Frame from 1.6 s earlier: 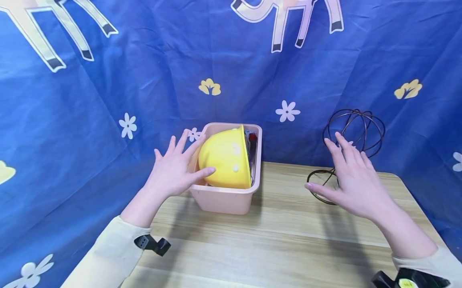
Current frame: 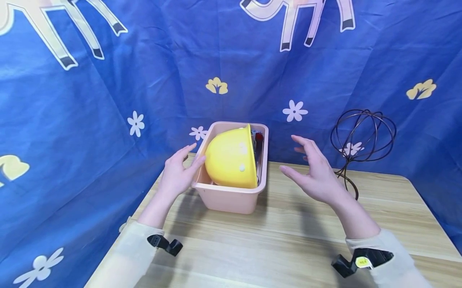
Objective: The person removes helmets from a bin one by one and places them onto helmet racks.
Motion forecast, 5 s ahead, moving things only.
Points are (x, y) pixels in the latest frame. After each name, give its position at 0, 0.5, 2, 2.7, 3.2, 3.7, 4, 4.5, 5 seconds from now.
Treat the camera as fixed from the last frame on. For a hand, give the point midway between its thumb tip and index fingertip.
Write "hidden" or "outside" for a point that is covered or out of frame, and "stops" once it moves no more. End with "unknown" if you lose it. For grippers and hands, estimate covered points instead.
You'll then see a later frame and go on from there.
left hand: (187, 149) (186, 151) (184, 159) stops
right hand: (274, 152) (267, 152) (251, 155) (235, 152) (228, 154) (226, 158) (226, 156) (233, 150) (240, 140)

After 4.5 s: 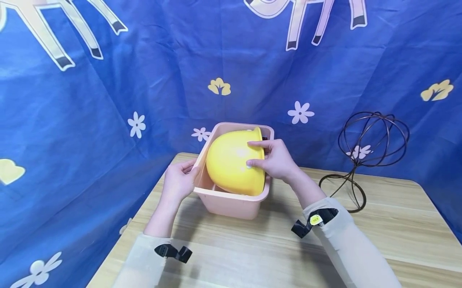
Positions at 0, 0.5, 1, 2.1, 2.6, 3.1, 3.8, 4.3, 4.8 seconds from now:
yellow hard hat: (237, 161) (239, 154) (242, 148) (274, 127) (303, 118) (333, 112) (358, 100) (387, 99) (397, 107)
right hand: (235, 153) (244, 143) (253, 136) (292, 120) (326, 113) (361, 109) (394, 102) (427, 106) (439, 118)

